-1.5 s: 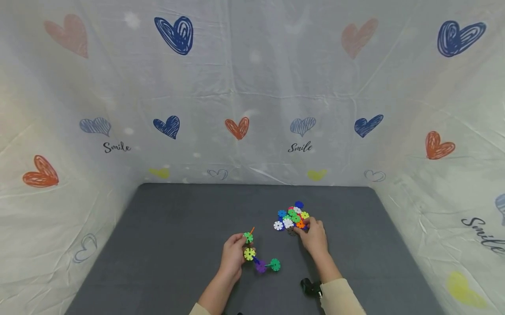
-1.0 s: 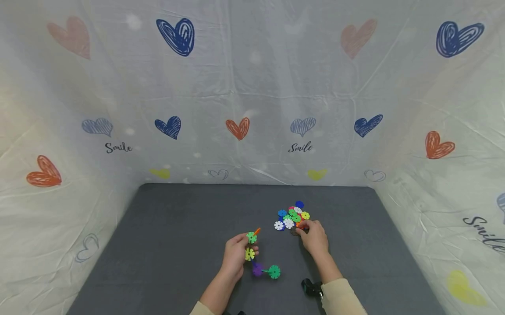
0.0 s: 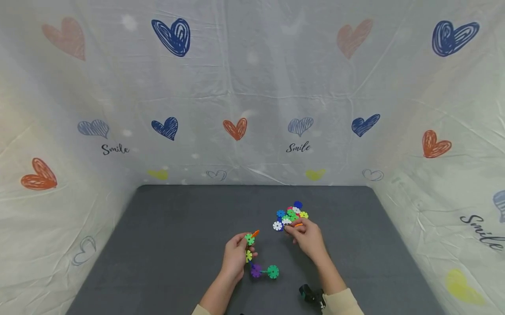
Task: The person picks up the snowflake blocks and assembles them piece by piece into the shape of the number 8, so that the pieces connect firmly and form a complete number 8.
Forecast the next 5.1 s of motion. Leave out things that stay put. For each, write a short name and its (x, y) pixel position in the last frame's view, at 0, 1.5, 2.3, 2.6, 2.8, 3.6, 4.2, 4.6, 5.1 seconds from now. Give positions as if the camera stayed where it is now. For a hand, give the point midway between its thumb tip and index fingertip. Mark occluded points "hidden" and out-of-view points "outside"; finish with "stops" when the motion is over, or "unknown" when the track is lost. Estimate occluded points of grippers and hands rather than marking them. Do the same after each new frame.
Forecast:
brown snowflake block: (295, 225) (271, 232) (272, 233) (272, 233) (272, 230) (262, 235) (254, 233) stops
left hand: (247, 237) (257, 236) (260, 234) (260, 233) (261, 233) (259, 237) (251, 235) stops
right hand: (286, 229) (270, 229) (272, 231) (271, 231) (273, 228) (273, 232) (302, 224) (303, 226) (290, 226)

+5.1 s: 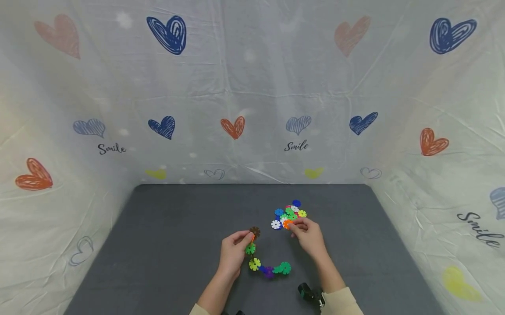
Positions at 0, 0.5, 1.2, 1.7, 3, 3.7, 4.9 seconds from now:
chain of colorful snowflake blocks: (255, 264) (252, 267) (249, 269) (247, 270) (257, 268) (260, 270) (251, 266)
orange snowflake block: (289, 224) (270, 231) (267, 235) (265, 236) (254, 233) (256, 233) (258, 232)
brown snowflake block: hidden hidden hidden hidden (303, 223) (308, 229) (269, 228)
right hand: (288, 225) (270, 232) (266, 237) (264, 239) (298, 224) (304, 230) (267, 227)

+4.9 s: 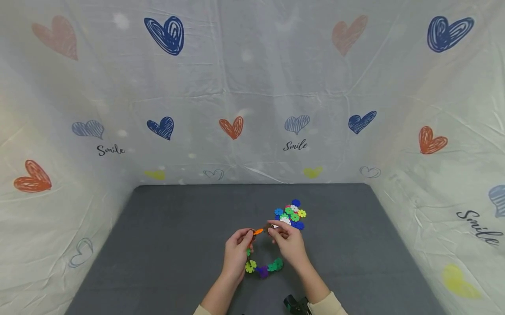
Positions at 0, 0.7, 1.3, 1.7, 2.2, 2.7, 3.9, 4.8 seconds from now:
chain of colorful snowflake blocks: (251, 266) (250, 264) (262, 266) (267, 270) (264, 268) (265, 268) (257, 270) (251, 275)
brown snowflake block: (252, 234) (254, 235) (260, 240) (255, 243) (250, 247) (250, 246) (247, 247) (245, 248)
orange snowflake block: (258, 232) (261, 233) (264, 233) (261, 241) (248, 239) stops
brown snowflake block: (269, 227) (268, 230) (268, 226) (263, 233) (249, 232) (250, 231) stops
dark blue snowflake block: (300, 226) (300, 226) (300, 226) (300, 226) (299, 225) (299, 225) (286, 223) (262, 231)
right hand: (266, 227) (267, 228) (269, 225) (264, 230) (294, 221) (299, 227) (285, 225) (262, 233)

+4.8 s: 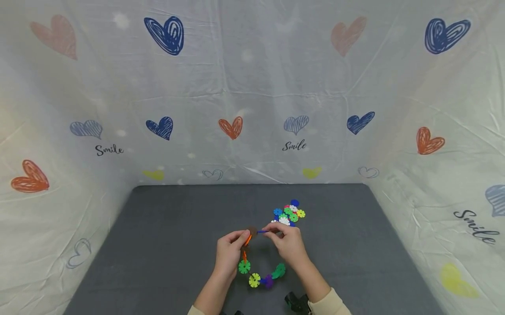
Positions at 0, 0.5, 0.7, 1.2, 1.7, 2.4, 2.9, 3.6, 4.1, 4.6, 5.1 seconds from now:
chain of colorful snowflake blocks: (250, 275) (248, 276) (248, 276) (261, 279) (260, 269) (260, 271) (258, 271) (260, 276) (258, 278) stops
orange snowflake block: (249, 240) (248, 241) (248, 241) (255, 245) (247, 245) (247, 247) (248, 249) stops
yellow snowflake block: (301, 214) (301, 214) (301, 214) (301, 214) (301, 214) (301, 215) (299, 218) (273, 229) (268, 233) stops
left hand: (248, 232) (249, 232) (250, 232) (255, 238) (247, 237) (244, 234) (250, 235) (252, 237) stops
right hand: (261, 233) (262, 235) (261, 235) (263, 236) (292, 214) (300, 216) (300, 218) (272, 227) (267, 230) stops

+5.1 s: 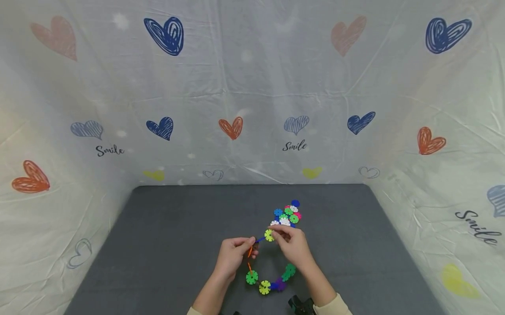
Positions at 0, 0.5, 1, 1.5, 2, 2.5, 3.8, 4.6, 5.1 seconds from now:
chain of colorful snowflake blocks: (255, 279) (254, 277) (254, 276) (255, 278) (265, 282) (269, 279) (268, 278) (261, 279) (256, 282)
orange snowflake block: (250, 252) (252, 251) (252, 251) (254, 251) (256, 261) (255, 263) (252, 259) (249, 258) (246, 259)
dark blue snowflake block: (260, 239) (261, 238) (262, 240) (263, 239) (261, 247) (255, 248) (251, 244) stops
yellow snowflake block: (269, 235) (270, 233) (269, 234) (269, 234) (265, 239) (259, 238) stops
green snowflake block: (294, 219) (294, 219) (294, 219) (294, 219) (294, 219) hidden (298, 223) (275, 228) (264, 234)
right hand: (268, 232) (269, 231) (267, 232) (268, 230) (263, 235) (281, 223) (299, 223) (274, 232) (264, 237)

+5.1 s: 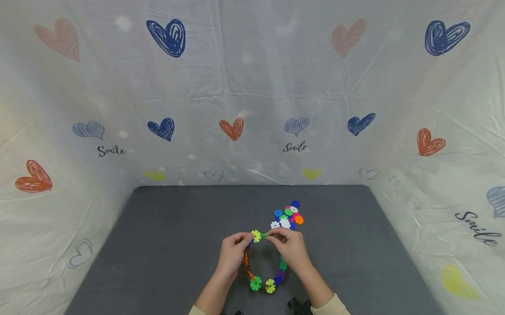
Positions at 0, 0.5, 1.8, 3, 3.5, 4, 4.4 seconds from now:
chain of colorful snowflake blocks: (256, 283) (253, 286) (268, 279) (267, 280) (266, 279) stops
green snowflake block: (264, 234) (266, 237) (254, 233) (255, 234) (255, 233) (257, 234) (259, 235)
orange snowflake block: (299, 220) (299, 220) (299, 218) (295, 223) (285, 226) (270, 231) (268, 233)
right hand: (264, 238) (264, 240) (296, 218) (295, 225) (282, 225) (268, 230) (265, 231)

